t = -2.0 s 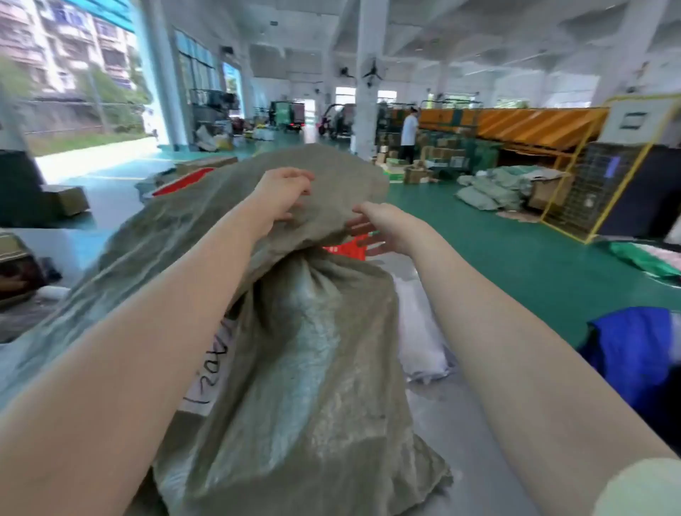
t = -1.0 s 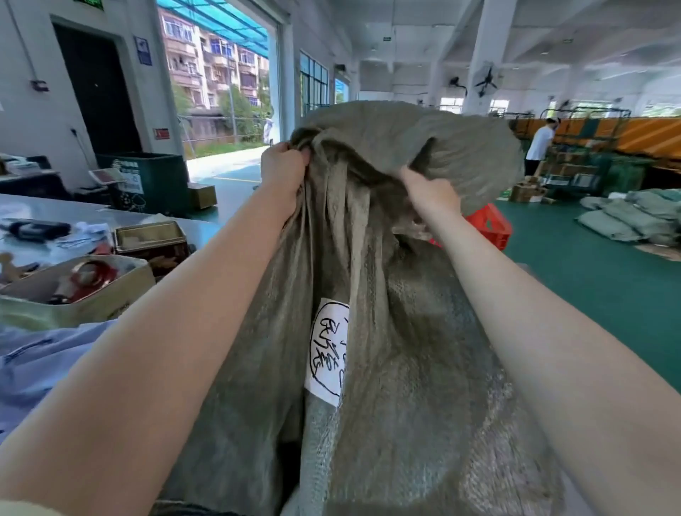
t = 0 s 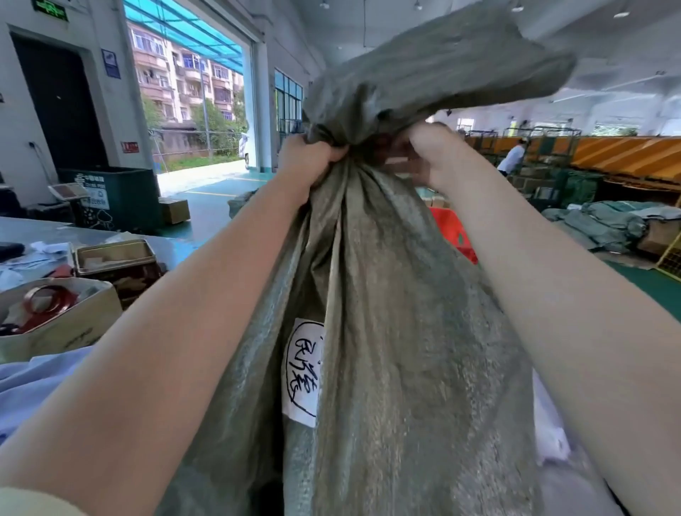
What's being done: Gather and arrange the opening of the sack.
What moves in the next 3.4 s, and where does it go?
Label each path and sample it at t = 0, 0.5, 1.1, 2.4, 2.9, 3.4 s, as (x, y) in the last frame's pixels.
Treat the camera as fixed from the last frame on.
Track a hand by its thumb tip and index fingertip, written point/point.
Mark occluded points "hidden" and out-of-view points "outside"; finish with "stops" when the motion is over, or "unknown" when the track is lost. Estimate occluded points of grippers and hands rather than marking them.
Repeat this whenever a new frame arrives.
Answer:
gray-green woven sack: (372, 319) (360, 310) (351, 317) (374, 344) (375, 368) (360, 371)
left hand: (352, 150)/(334, 149) (362, 137)/(362, 146) (303, 200)/(318, 212) (377, 215)/(354, 204) (366, 214)/(358, 220) (370, 231)/(370, 249)
right hand: (385, 141)/(380, 143) (321, 157)/(334, 154) (328, 159)/(334, 168) (339, 178)/(338, 185) (336, 243)/(331, 233) (337, 243)/(337, 226)

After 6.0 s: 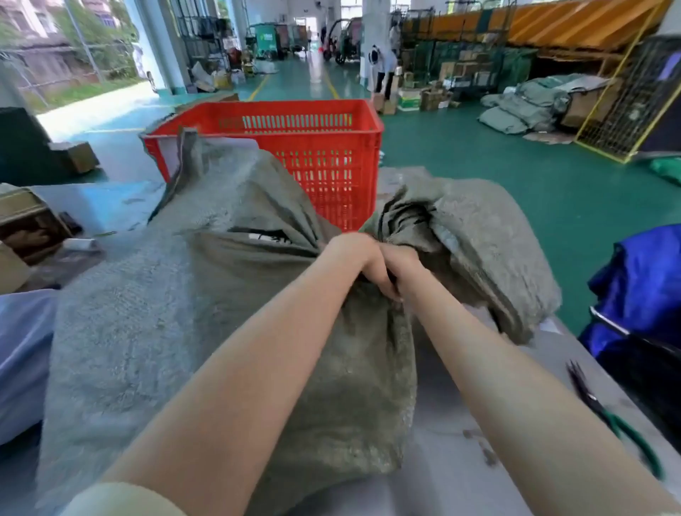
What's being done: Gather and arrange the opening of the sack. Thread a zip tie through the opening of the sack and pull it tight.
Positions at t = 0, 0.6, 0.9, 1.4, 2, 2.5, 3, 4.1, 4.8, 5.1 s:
gray-green woven sack: (229, 287) (269, 294) (274, 299) (298, 284) (333, 312) (333, 312) (333, 312) (293, 293) (284, 284) (282, 277)
black zip tie: hidden hidden hidden hidden hidden hidden (500, 362) (469, 403) (453, 384) (443, 385)
left hand: (393, 296)/(364, 252) (396, 312)/(383, 299) (394, 316)/(380, 295) (458, 287)/(442, 270) (520, 323)/(491, 322) (484, 327)/(478, 322) (486, 401)/(493, 401) (417, 304)/(411, 251) (417, 277)/(402, 265) (414, 266)/(403, 255)
right hand: (370, 244)/(374, 256) (410, 278)/(406, 283) (482, 254)/(452, 259) (468, 293)/(468, 308) (514, 316)/(498, 309) (512, 323)/(498, 312) (497, 335)/(499, 352) (442, 371)/(446, 376) (441, 334)/(434, 341) (420, 306)/(410, 315)

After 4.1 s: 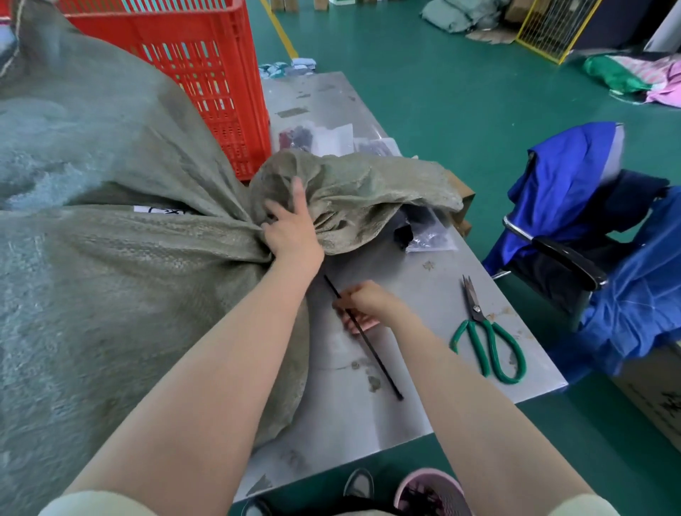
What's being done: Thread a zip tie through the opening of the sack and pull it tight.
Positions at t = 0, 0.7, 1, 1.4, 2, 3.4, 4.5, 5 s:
gray-green woven sack: (138, 245) (112, 236) (93, 229) (74, 240) (104, 249) (92, 262) stops
black zip tie: (362, 334) (340, 320) (329, 323) (317, 317) (334, 295) (318, 223) (329, 235) (324, 235)
left hand: (302, 239)/(289, 177) (292, 209)/(279, 195) (281, 196)/(272, 183) (310, 229)/(295, 221) (324, 250)/(289, 217) (309, 215)/(313, 213) (323, 218)/(314, 227) (334, 228)/(321, 247)
right hand: (337, 306)/(339, 311) (329, 270)/(319, 279) (300, 243)/(293, 253) (317, 225)/(303, 221) (312, 251)/(308, 248) (314, 232)/(314, 252) (328, 241)/(322, 259) (319, 240)/(309, 259)

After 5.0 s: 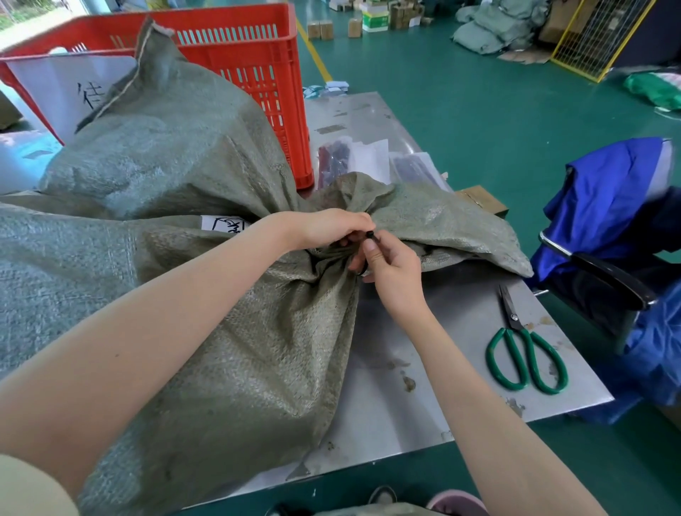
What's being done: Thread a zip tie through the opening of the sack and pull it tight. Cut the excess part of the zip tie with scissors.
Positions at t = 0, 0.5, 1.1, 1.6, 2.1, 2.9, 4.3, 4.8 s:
black zip tie: (369, 235) (357, 254) (344, 260) (345, 264) (336, 273) stops
green-handled scissors: (520, 340) (520, 340) (520, 340) (520, 340) (520, 340) (520, 340) (510, 343) (471, 339)
left hand: (379, 228)/(365, 246) (359, 239)/(356, 241) (334, 243)/(337, 246) (332, 253)/(338, 252) (329, 253)/(331, 256) (330, 259)/(333, 262) (468, 327)/(477, 333) (392, 256)/(404, 257)
right hand: (364, 239)/(355, 256) (367, 250)/(364, 261) (359, 265)/(364, 287) (341, 245)/(344, 274) (347, 285)/(352, 307) (344, 278)/(353, 298) (511, 365)/(517, 369) (471, 355)/(472, 352)

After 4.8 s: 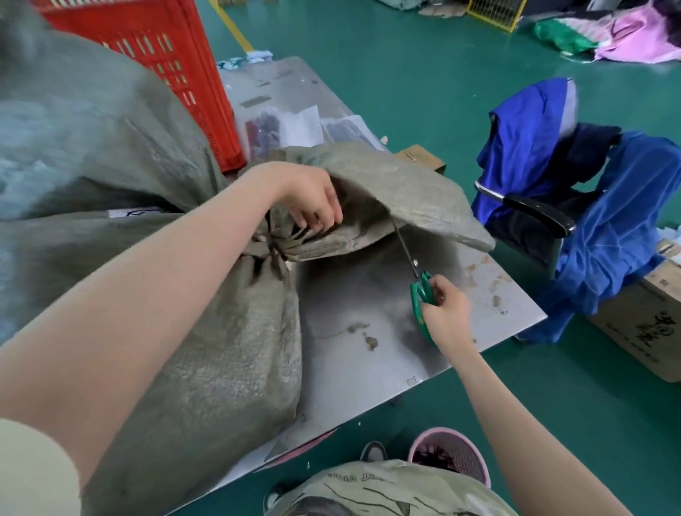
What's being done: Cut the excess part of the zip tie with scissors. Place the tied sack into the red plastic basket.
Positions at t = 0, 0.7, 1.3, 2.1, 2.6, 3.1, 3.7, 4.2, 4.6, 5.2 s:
gray-green woven sack: (133, 234) (133, 234) (133, 234) (133, 234) (133, 234) (133, 234) (133, 234) (81, 276) (23, 255) (158, 229)
black zip tie: (276, 251) (272, 244) (266, 230) (264, 235) outside stops
green-handled scissors: (420, 287) (364, 270) (329, 251) (321, 249) (373, 259) (451, 303) (426, 286) (425, 280) stops
black zip tie tail piece: hidden hidden hidden hidden (333, 182) (323, 302) (399, 303) (389, 274) stops
left hand: (333, 221)/(346, 220) (293, 244)/(273, 227) (266, 192)/(268, 198) (269, 179)/(280, 195) (319, 174)/(325, 179) (387, 276)/(382, 280) (387, 261)/(395, 262) (275, 254)/(275, 254) (183, 181)/(161, 190) outside
right hand: (423, 303)/(423, 300) (360, 281)/(362, 276) (324, 254)/(341, 243) (310, 253)/(345, 251) (366, 258)/(390, 262) (448, 303)/(470, 316) (434, 284)/(441, 288) (270, 272)/(270, 270) (184, 190)/(213, 192) outside

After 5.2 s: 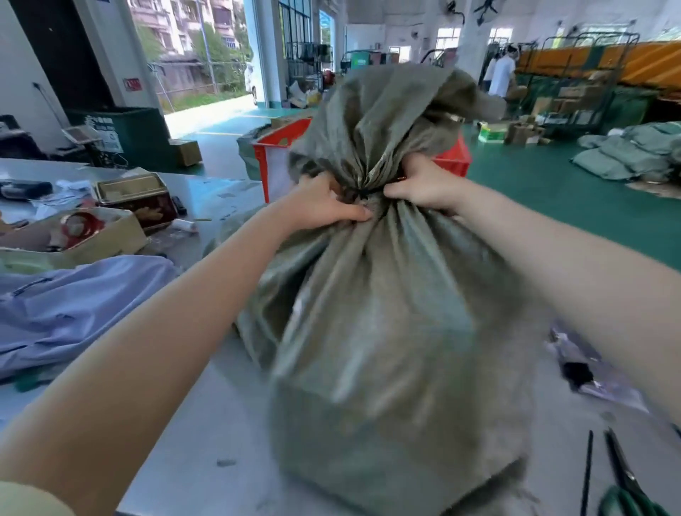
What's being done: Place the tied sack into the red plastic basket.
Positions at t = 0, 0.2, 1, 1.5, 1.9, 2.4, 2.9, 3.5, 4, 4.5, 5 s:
gray-green woven sack: (394, 309) (367, 291) (348, 279) (361, 123) (376, 52) (379, 23) (364, 63) (377, 79) (363, 98) (362, 105) (360, 121)
left hand: (375, 213)/(338, 194) (373, 217)/(334, 194) (314, 199)/(317, 197) outside outside outside (332, 17)/outside (344, 42)/(348, 40) (332, 87)/(338, 90) (343, 97)/(339, 103) (339, 142)/(336, 146)
right hand: (387, 197)/(373, 169) (375, 195)/(357, 170) (371, 189)/(379, 178) outside outside outside (406, 6)/outside (400, 19)/(400, 20) (394, 79)/(388, 79) (392, 92)/(392, 83) (377, 151)/(378, 130)

